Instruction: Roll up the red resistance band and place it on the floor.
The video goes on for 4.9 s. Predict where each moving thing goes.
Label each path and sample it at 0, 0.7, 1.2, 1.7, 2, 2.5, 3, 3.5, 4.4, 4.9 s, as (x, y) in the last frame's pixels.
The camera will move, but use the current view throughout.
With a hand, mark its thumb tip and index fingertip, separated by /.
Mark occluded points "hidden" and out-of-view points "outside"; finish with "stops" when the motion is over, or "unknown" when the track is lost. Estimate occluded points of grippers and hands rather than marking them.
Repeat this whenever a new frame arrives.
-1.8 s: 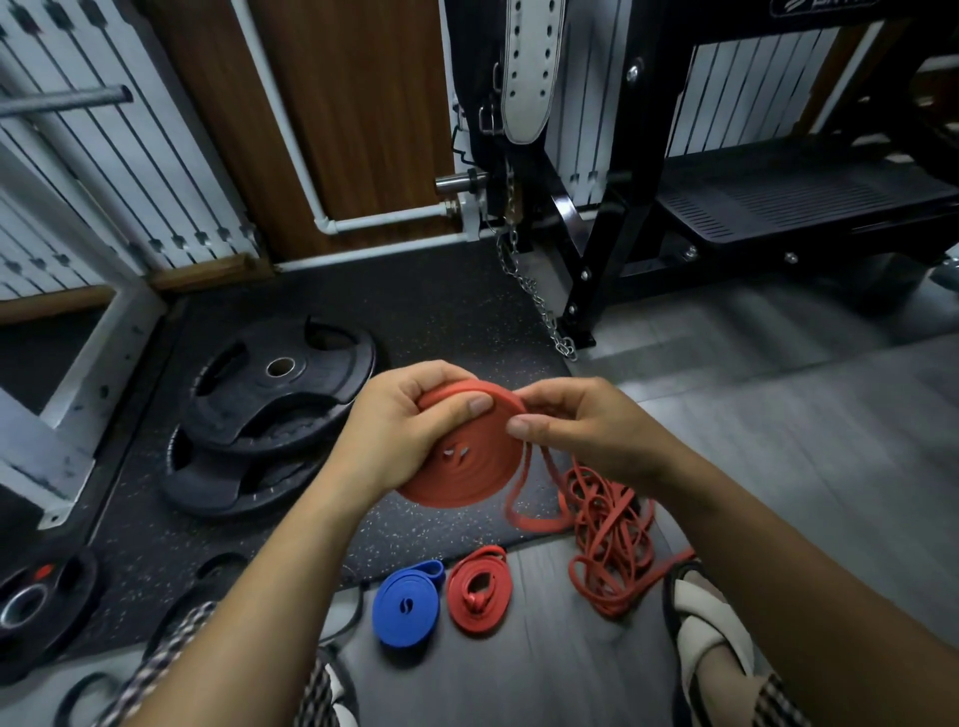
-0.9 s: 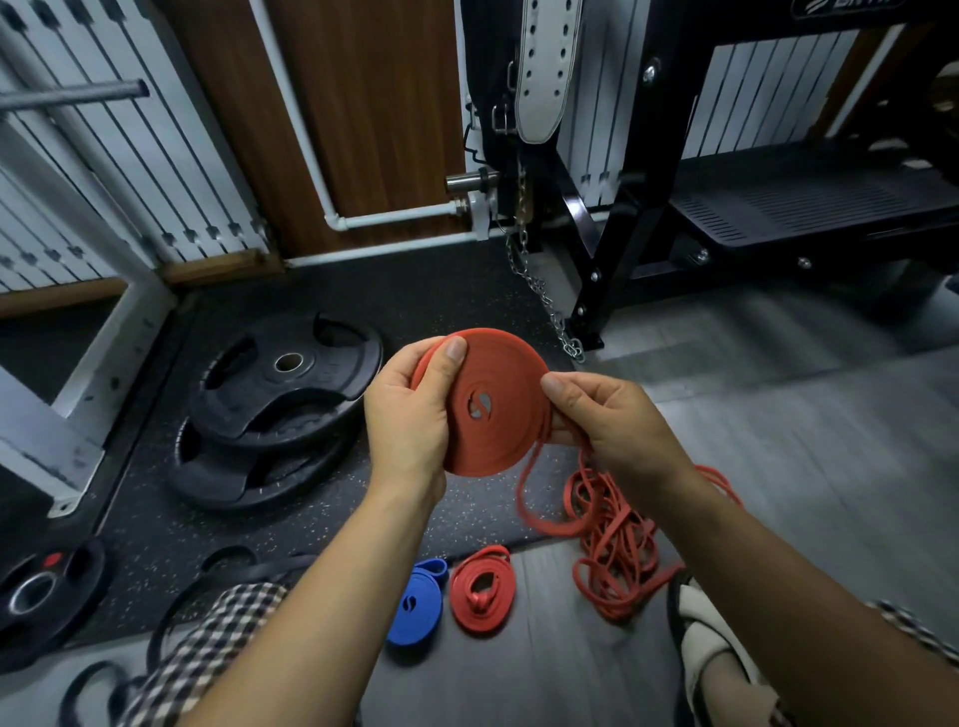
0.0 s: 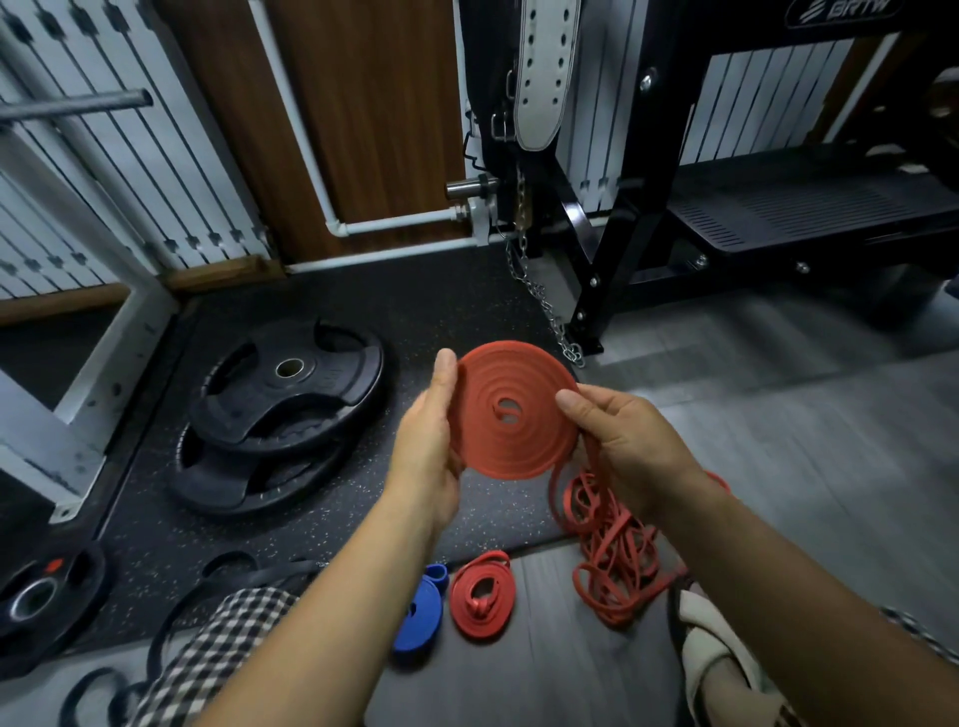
red resistance band: (511, 409) (528, 525) (535, 619) (557, 587) (548, 580) (546, 587) (547, 584) (544, 581) (551, 592) (551, 592)
red resistance band: (622, 555) (622, 555) (622, 555) (622, 555) (622, 555) (622, 555) (622, 555) (622, 555) (739, 487) (760, 593)
left hand: (453, 349)/(487, 369) (479, 501)/(493, 502) (495, 613)/(507, 615) (530, 598)/(537, 599) (542, 612)/(543, 600) (556, 607)/(557, 601) (574, 602)/(523, 597) (563, 603)/(518, 595) (562, 509)/(562, 503) (656, 481)/(666, 426)
right hand: (552, 397)/(530, 391) (581, 505)/(573, 489) (566, 610)/(566, 599) (577, 564)/(582, 550) (566, 558)/(566, 550) (566, 552)/(565, 547) (561, 548)/(562, 543) (558, 561)/(565, 533) (768, 402)/(776, 392) (653, 437)/(656, 422)

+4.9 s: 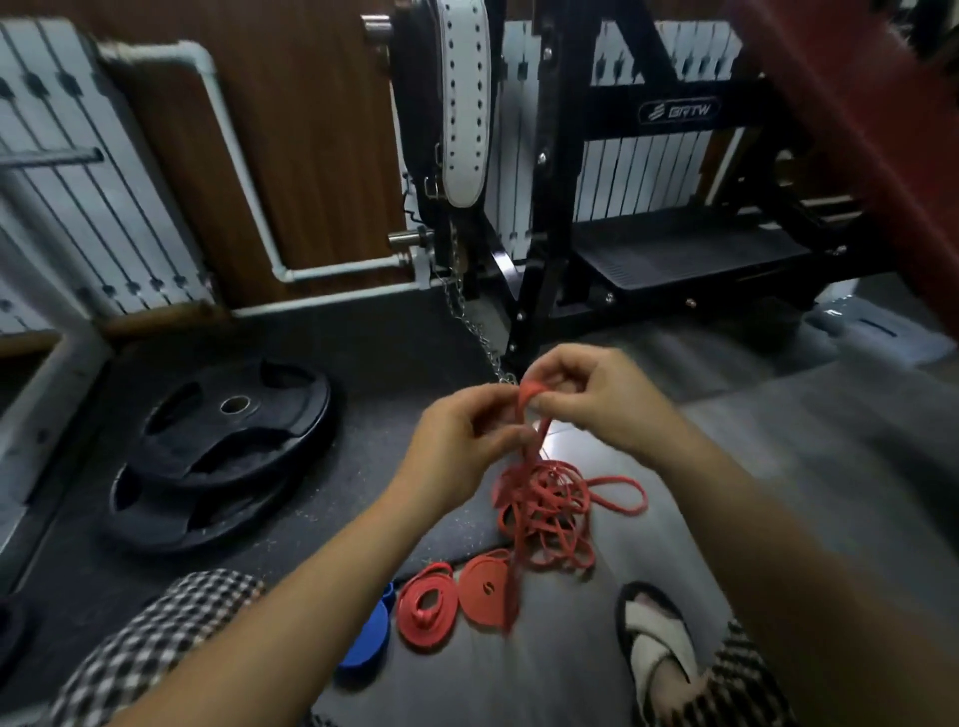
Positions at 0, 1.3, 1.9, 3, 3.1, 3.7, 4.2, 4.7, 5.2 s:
red resistance band: (529, 435) (490, 427) (486, 436) (485, 411) (484, 410) (490, 406) (487, 417) (489, 417) (480, 391)
left hand: (528, 435)/(533, 395) (458, 411)/(457, 395) (475, 447)/(482, 433) (467, 415)/(469, 397) (469, 413)/(469, 396) (473, 407)/(473, 391) (467, 416)/(473, 395) (467, 417)/(473, 384) (465, 391)/(463, 374)
right hand: (524, 403)/(523, 390) (478, 421)/(477, 412) (470, 421)/(460, 408) (479, 410)/(474, 393) (480, 410)/(469, 394) (482, 408)/(477, 387) (480, 418)/(475, 400) (483, 418)/(476, 401) (484, 400)/(477, 380)

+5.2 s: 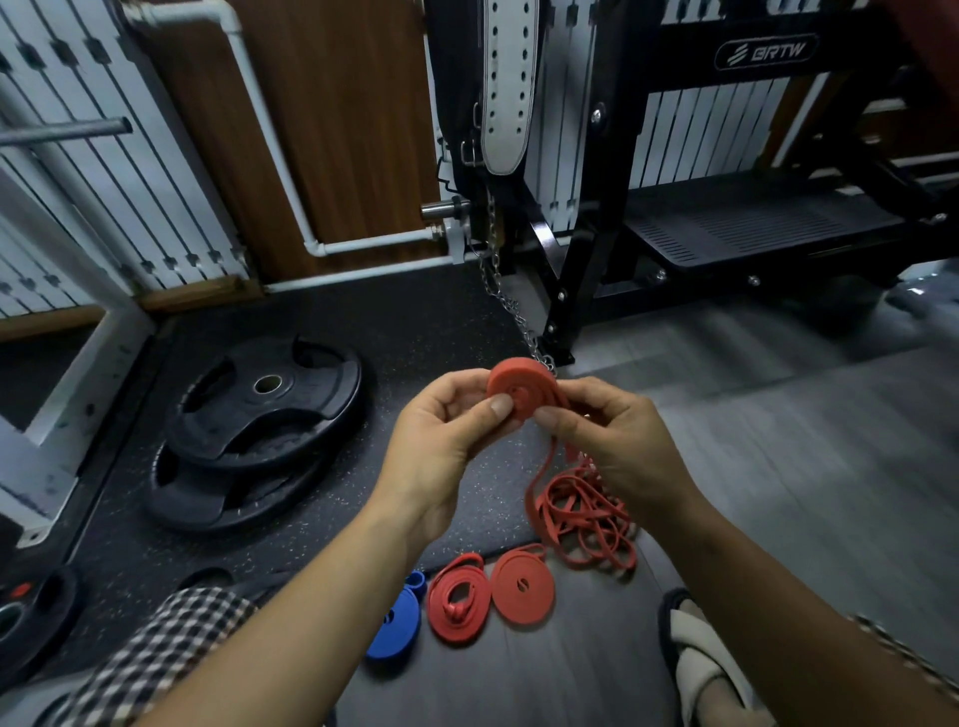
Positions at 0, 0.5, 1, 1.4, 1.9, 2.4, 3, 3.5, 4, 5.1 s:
red resistance band: (523, 388) (528, 418) (536, 400) (528, 409) (514, 380) (514, 438) (536, 410) (523, 389) (535, 405) (536, 431)
left hand: (512, 402)/(510, 381) (509, 421)/(521, 395) (520, 414)/(519, 391) (513, 408)/(520, 384) (498, 385)/(500, 365) (510, 435)/(523, 406) (525, 429)/(520, 389) (509, 399)/(510, 377) (508, 403)/(513, 380) (523, 434)/(521, 373)
right hand: (537, 417)/(528, 389) (533, 433)/(525, 405) (551, 416)/(539, 387) (538, 432)/(533, 396) (534, 404)/(526, 382) (531, 440)/(520, 424) (550, 419)/(540, 395) (547, 407)/(540, 376) (552, 417)/(549, 382) (549, 432)/(534, 413)

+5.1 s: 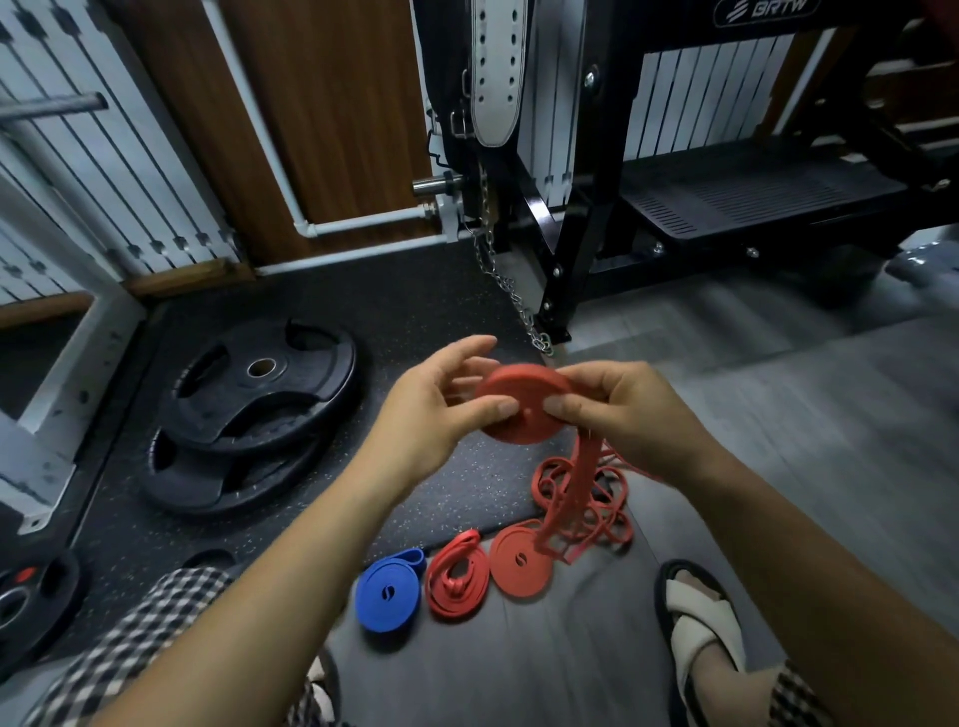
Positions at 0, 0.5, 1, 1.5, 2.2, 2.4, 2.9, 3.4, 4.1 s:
red resistance band: (526, 405) (513, 375) (520, 406) (526, 420) (531, 407) (528, 421) (513, 375) (509, 390) (519, 421)
left hand: (513, 408)/(511, 346) (494, 370)/(498, 353) (510, 385)/(516, 362) (533, 418)/(535, 393) (524, 386)/(523, 342) (536, 390)/(541, 375) (484, 346)/(492, 339) (503, 357)/(503, 347) (523, 379)/(525, 376)
right hand: (540, 406)/(524, 386) (544, 387)/(529, 372) (539, 402)/(531, 373) (545, 421)/(537, 402) (554, 391)/(543, 373) (545, 400)/(537, 379) (546, 377)/(540, 354) (547, 392)/(541, 371) (536, 393)/(530, 374)

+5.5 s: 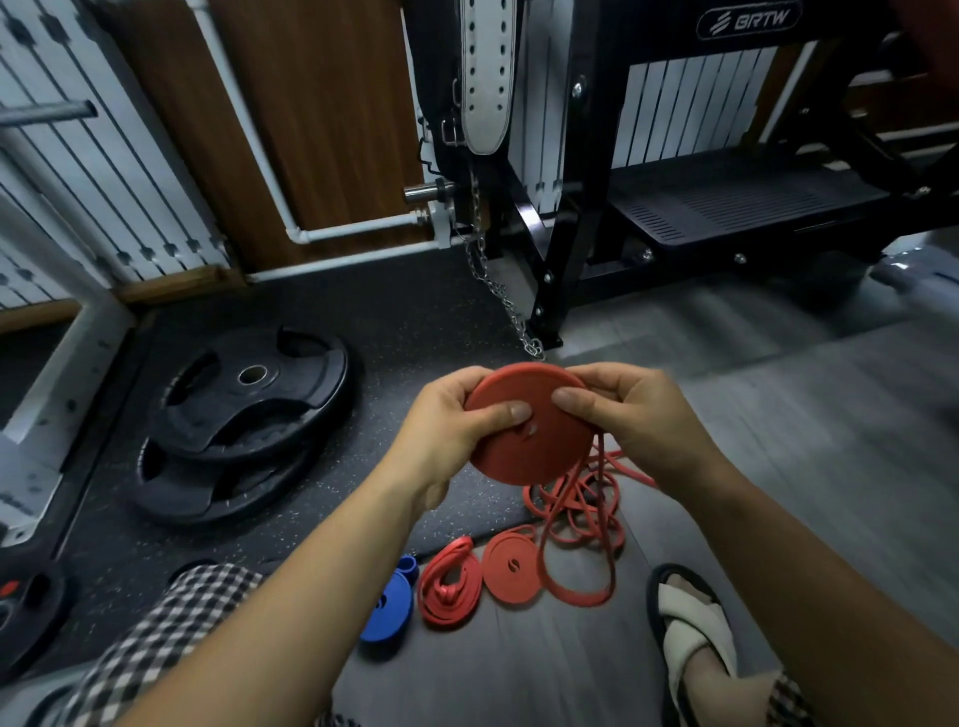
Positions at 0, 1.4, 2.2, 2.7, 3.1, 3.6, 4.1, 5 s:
red resistance band: (529, 424) (499, 396) (524, 535) (501, 669) (506, 668) (510, 652) (512, 658) (509, 644)
red resistance band: (577, 502) (577, 502) (577, 502) (577, 502) (577, 502) (577, 502) (577, 502) (606, 456)
left hand: (529, 411)/(526, 388) (464, 382)/(464, 378) (491, 521)/(489, 507) (481, 664)/(477, 678) (477, 676)/(476, 685) (509, 650)/(479, 659) (501, 650)/(457, 668) (583, 399)/(581, 348)
right hand: (553, 397)/(545, 379) (552, 373)/(535, 353) (566, 496)/(561, 473) (531, 634)/(531, 629) (526, 624)/(530, 619) (527, 611)/(533, 605) (537, 538)/(535, 497) (616, 358)/(603, 336)

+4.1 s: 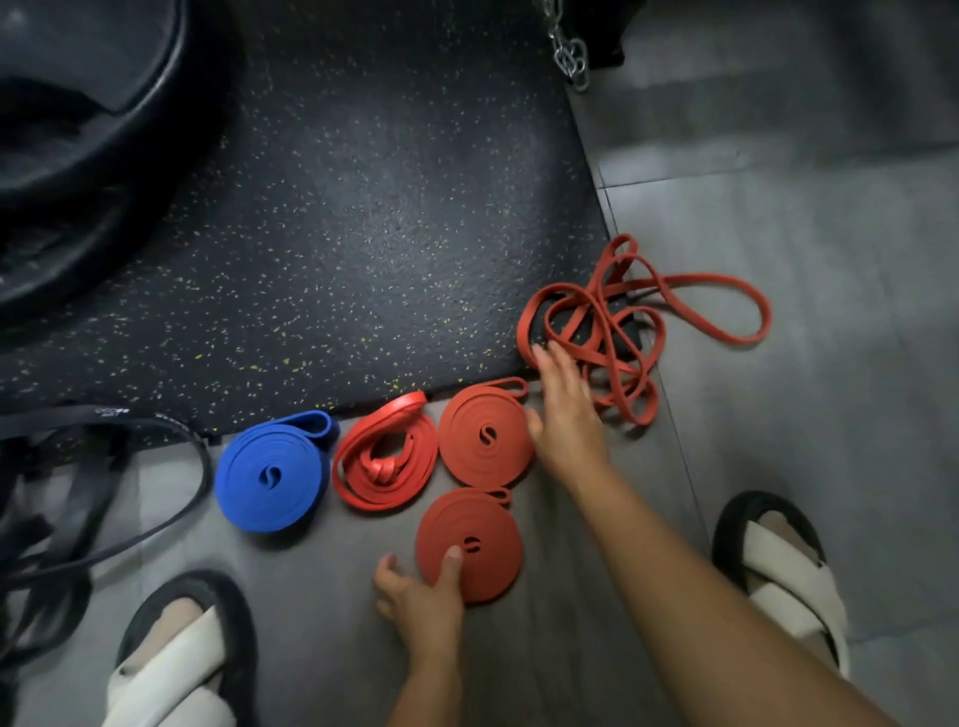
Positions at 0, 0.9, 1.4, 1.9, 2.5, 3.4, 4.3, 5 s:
red resistance band: (469, 544) (476, 694) stops
red resistance band: (607, 322) outside hidden hidden hidden hidden hidden hidden

